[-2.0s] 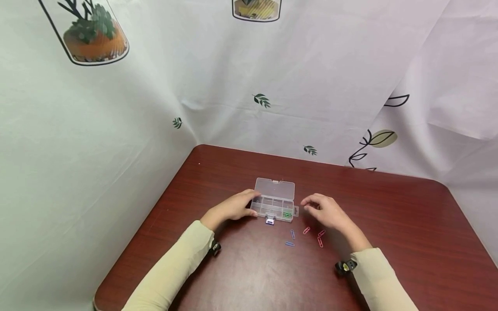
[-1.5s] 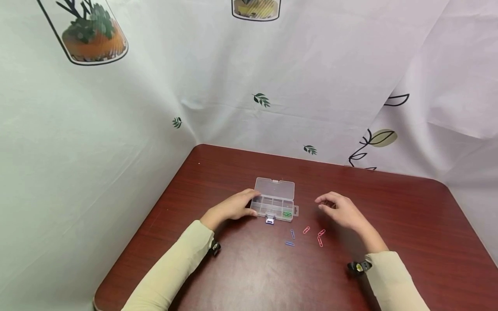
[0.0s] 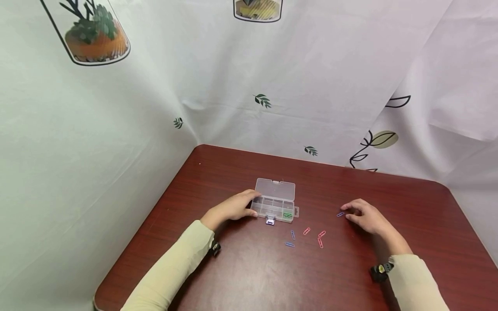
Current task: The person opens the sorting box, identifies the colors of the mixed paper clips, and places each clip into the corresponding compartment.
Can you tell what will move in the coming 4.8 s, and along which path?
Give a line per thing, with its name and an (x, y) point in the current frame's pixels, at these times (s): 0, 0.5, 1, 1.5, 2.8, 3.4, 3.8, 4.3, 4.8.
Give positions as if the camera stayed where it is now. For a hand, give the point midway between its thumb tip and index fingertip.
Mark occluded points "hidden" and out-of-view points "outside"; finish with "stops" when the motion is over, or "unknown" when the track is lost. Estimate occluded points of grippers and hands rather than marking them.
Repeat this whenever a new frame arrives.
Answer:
blue paper clip: (340, 214) (340, 214) (339, 214) (340, 211) (318, 207) (302, 208) (294, 207) (286, 207) (280, 207)
right hand: (344, 215) (343, 216) (343, 218) (344, 216) (319, 210) (302, 211) (295, 210) (285, 210) (279, 209)

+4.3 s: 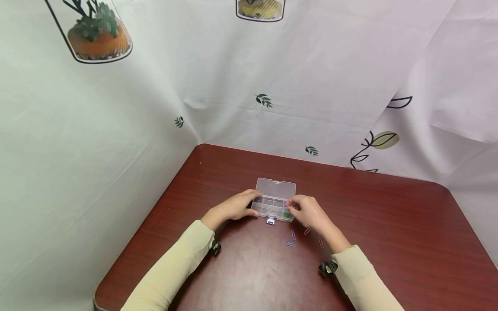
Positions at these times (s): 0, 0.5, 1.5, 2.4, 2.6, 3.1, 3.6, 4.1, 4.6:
blue paper clip: (293, 234) (293, 234) (293, 234) (293, 234) (293, 234) (294, 235) (294, 234) (293, 232) (293, 221)
right hand: (286, 210) (280, 209) (289, 216) (293, 231) (292, 233) (293, 236) (296, 236) (296, 233) (293, 223)

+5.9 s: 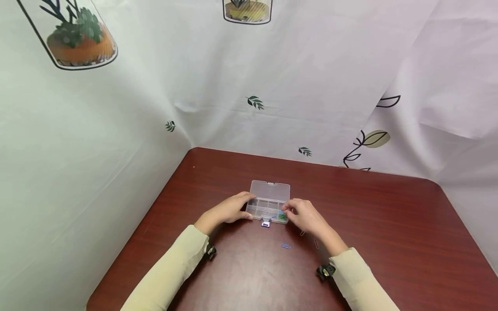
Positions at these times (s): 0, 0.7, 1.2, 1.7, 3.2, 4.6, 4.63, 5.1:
blue paper clip: (282, 213) (282, 212) (278, 212) (272, 214) stops
blue paper clip: (286, 246) (286, 246) (286, 246) (286, 246) (285, 245) (283, 222) (283, 222) (277, 216)
right hand: (282, 213) (282, 212) (277, 212) (278, 218) (288, 248) (286, 224) (285, 223) (280, 217)

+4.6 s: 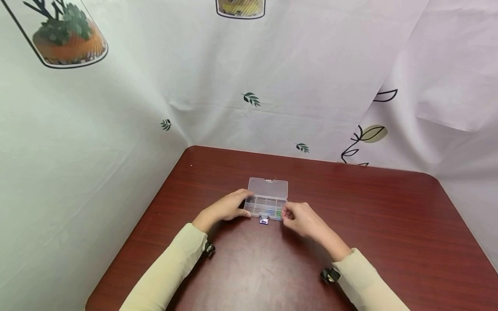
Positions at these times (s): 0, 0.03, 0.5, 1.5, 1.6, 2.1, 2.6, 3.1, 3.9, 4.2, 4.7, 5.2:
blue paper clip: (280, 219) (280, 219) (275, 214) (270, 211) (270, 211) hidden hidden hidden hidden hidden hidden hidden
right hand: (283, 221) (283, 220) (278, 214) (275, 208) (277, 209) (287, 210) (295, 213) (303, 219) (314, 229) (315, 232) stops

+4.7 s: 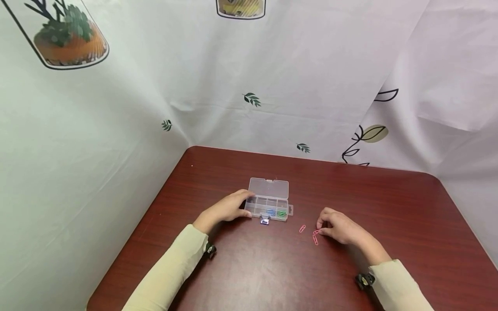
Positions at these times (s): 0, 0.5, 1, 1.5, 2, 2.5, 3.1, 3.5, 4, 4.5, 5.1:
red paper clip: (317, 232) (317, 232) (317, 231) (317, 225) (315, 217) (308, 213) (298, 211) (292, 210) (282, 209) (276, 209) (268, 208)
right hand: (318, 233) (319, 234) (320, 235) (319, 229) (316, 220) (309, 217) (298, 214) (292, 213) (280, 212) (274, 211) (266, 211)

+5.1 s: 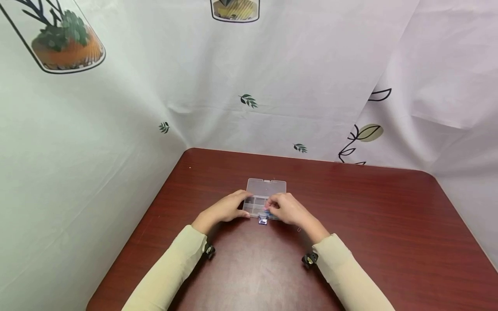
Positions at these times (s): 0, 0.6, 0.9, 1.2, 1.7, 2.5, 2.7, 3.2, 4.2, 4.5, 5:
red paper clip: (300, 229) (300, 229) (300, 229) (300, 229) (300, 229) (300, 229) (300, 229) (300, 229) (298, 226) (296, 222) (295, 215)
right hand: (264, 211) (259, 209) (258, 207) (260, 206) (277, 207) (295, 217) (296, 221) (299, 227) (300, 228) (298, 223) (295, 218)

